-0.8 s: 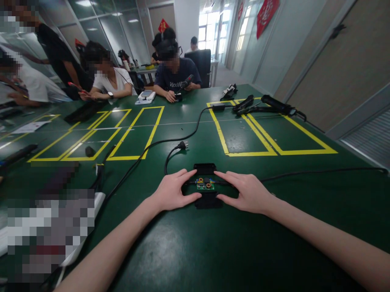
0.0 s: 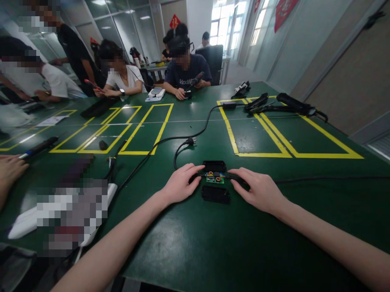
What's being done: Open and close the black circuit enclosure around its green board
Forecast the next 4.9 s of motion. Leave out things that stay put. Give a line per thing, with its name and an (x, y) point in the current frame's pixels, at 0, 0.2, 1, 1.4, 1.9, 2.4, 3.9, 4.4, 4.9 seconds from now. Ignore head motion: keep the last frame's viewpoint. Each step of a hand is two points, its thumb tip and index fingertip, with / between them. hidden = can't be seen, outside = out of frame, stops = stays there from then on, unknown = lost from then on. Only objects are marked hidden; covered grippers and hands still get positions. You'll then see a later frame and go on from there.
green circuit board with power cord: (214, 178) (215, 176) (218, 186) (217, 189) (217, 190) (218, 191) (217, 190) (217, 189) (218, 187)
left hand: (199, 177)/(205, 169) (199, 175)/(200, 176) (199, 180)/(199, 184) (198, 185)/(199, 187) (198, 189)/(199, 191) (199, 192)/(198, 194) (200, 191)/(201, 194) (202, 191)/(203, 192) (202, 189)/(203, 189)
right hand: (233, 180)/(226, 175) (232, 179)/(229, 179) (233, 183)/(235, 192) (232, 186)/(232, 192) (231, 188)/(229, 191) (231, 189)/(230, 191) (231, 190)/(234, 195) (232, 183)/(235, 191) (232, 180)/(234, 178)

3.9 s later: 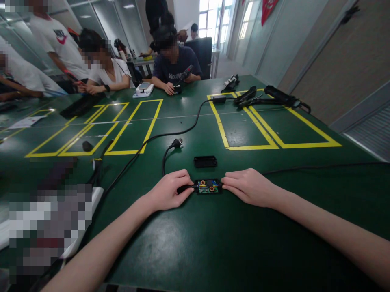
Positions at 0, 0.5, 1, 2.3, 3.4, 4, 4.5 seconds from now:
black plastic enclosure half: (205, 161) (205, 161) (205, 161) (206, 171) (207, 172) (209, 171) (209, 175)
left hand: (192, 188)/(194, 191) (194, 188)/(195, 189) (194, 186)/(195, 186) (200, 194)/(200, 175) (200, 192)/(202, 173) (199, 192)/(202, 176) (199, 192)/(198, 180)
right hand: (222, 185)/(226, 190) (223, 178)/(226, 186) (223, 175)/(225, 172) (224, 176)/(213, 173) (224, 179)/(211, 170) (229, 180)/(214, 173) (229, 183)/(218, 182)

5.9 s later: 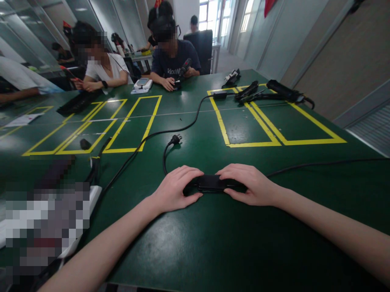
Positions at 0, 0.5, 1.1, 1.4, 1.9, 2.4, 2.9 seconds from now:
left hand: (201, 192)/(205, 177) (201, 193)/(203, 185) (208, 195)/(210, 178) (209, 195)/(209, 180) (214, 191)/(216, 179) (215, 189)/(205, 183) (217, 200)/(200, 190)
right hand: (225, 189)/(218, 183) (222, 194)/(216, 183) (222, 191)/(214, 181) (221, 190)/(215, 182) (220, 191)/(213, 178) (227, 186)/(209, 183) (217, 199)/(210, 181)

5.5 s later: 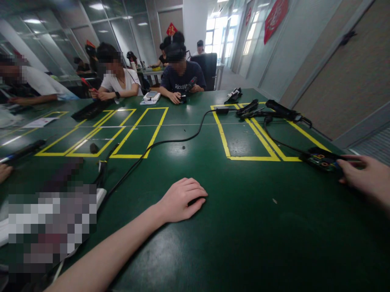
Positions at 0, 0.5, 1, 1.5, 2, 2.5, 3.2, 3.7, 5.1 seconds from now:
green circuit board with power cord: hidden hidden (288, 166) (262, 182) (260, 184) (259, 183) (209, 207) (212, 200) (208, 192)
black plastic enclosure half: hidden hidden (274, 173) (221, 214) (214, 217) (213, 223) (213, 207) stops
black plastic enclosure half: hidden hidden (298, 169) (201, 178) (207, 183) (208, 187) (203, 188) (201, 178) (206, 179)
left hand: (205, 200)/(208, 199) (205, 199)/(208, 200) (205, 199)/(210, 196) (211, 216)/(215, 195) (212, 239)/(203, 218) (211, 247)/(207, 222) (200, 209)/(188, 207) (191, 195)/(200, 189) (197, 196)/(198, 189)

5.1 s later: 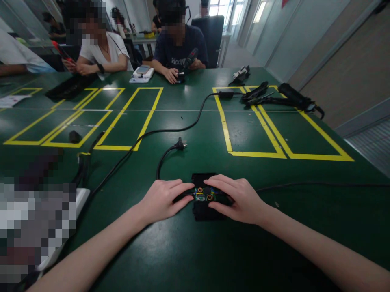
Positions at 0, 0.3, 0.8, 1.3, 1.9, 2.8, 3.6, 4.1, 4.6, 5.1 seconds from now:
left hand: (192, 196)/(194, 187) (191, 197)/(193, 182) (193, 198)/(193, 180) (188, 191)/(191, 178) (188, 191)/(191, 178) (188, 190)/(191, 178) (188, 191)/(191, 177) (188, 190)/(191, 178) (189, 190)/(191, 177) (190, 191)/(187, 188)
right hand: (209, 200)/(204, 184) (214, 187)/(214, 182) (221, 196)/(217, 176) (218, 200)/(215, 178) (219, 197)/(214, 172) (219, 197)/(214, 172) (221, 195)/(214, 173) (221, 195)/(216, 176) (221, 195)/(216, 177) (227, 190)/(223, 186)

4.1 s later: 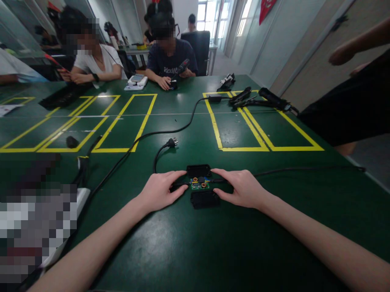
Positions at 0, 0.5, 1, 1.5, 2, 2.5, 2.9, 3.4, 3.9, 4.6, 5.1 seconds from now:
green circuit board with power cord: (200, 183) (200, 183) (202, 183) (207, 199) (203, 191) (203, 191) (204, 197) (204, 197) (204, 197) (204, 197) hidden
black plastic enclosure half: (199, 170) (199, 170) (199, 170) (199, 170) (199, 170) (199, 170) (198, 172) (203, 181) (202, 184) (203, 187) (204, 200)
left hand: (184, 186)/(186, 174) (185, 185)/(187, 174) (186, 185)/(183, 184) (189, 202)/(189, 201) (188, 190)/(187, 190) (188, 191)/(187, 196) (189, 187)/(180, 197) (189, 188)/(193, 176) (191, 186)/(195, 180) (191, 182)/(195, 181) (195, 184)/(198, 186)
right hand: (214, 188)/(210, 171) (215, 188)/(209, 172) (219, 182)/(216, 179) (221, 193)/(222, 196) (220, 183)/(227, 192) (221, 184)/(219, 185) (219, 184)/(203, 177) (216, 184)/(210, 180) (216, 185)/(208, 181) (217, 188)/(208, 188) (217, 199)/(206, 198)

